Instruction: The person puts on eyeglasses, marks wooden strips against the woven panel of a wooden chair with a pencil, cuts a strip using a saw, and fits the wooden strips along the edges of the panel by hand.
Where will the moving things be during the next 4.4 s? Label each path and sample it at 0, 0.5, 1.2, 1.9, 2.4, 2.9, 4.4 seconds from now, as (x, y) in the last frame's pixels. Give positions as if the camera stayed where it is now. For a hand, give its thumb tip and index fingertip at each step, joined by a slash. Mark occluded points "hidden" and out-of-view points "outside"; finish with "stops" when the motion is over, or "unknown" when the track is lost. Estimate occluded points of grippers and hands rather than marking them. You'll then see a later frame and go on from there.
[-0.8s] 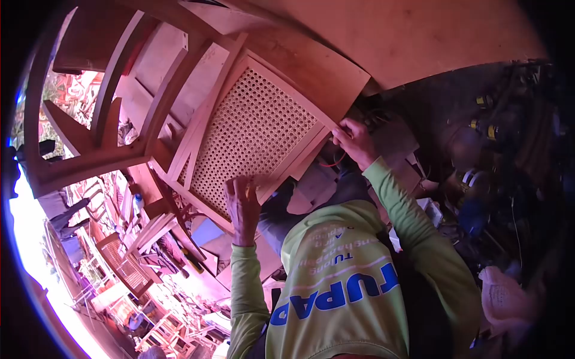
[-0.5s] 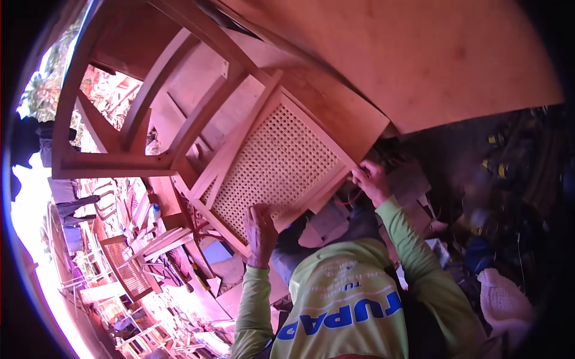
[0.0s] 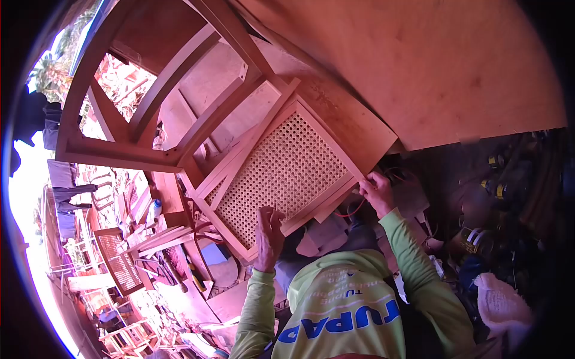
yellow pencil: hidden (308, 170) (350, 164) (350, 165) (346, 165) (296, 207) hidden
shorter thin wooden strip: (331, 139) (331, 141) (331, 140) (330, 140) (331, 142) (336, 145) (258, 219)
left hand: (276, 214)/(276, 209) (312, 180)/(315, 176) (355, 168)/(360, 165) (355, 169)/(361, 166) (352, 164)/(355, 162) (290, 204)/(298, 202) (224, 194)/(221, 190)
right hand: (361, 180)/(362, 184) (358, 182)/(359, 185) (357, 181)/(359, 185) (358, 181)/(357, 184) (359, 181)/(358, 184) (367, 186)/(366, 189) (277, 190)/(272, 171)

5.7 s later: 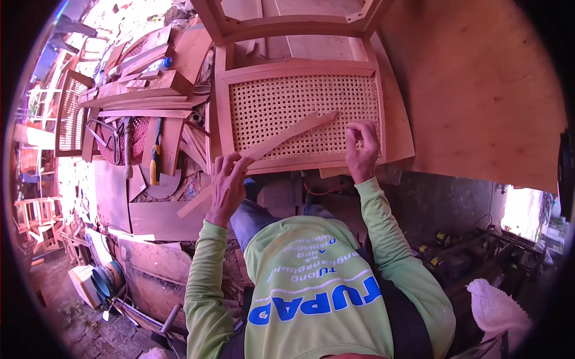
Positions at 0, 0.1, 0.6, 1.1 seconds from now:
yellow pencil: hidden hidden (268, 170) (306, 145)
long curved wooden strip: (248, 157) (249, 155) (261, 166) (259, 160)
left hand: (242, 172)/(251, 159) (247, 168)/(256, 156) (265, 173)/(266, 152) (262, 167)/(270, 153)
right hand: (350, 130)/(349, 127) (324, 144)/(324, 141) (264, 174)/(263, 165) (313, 140)/(310, 139)

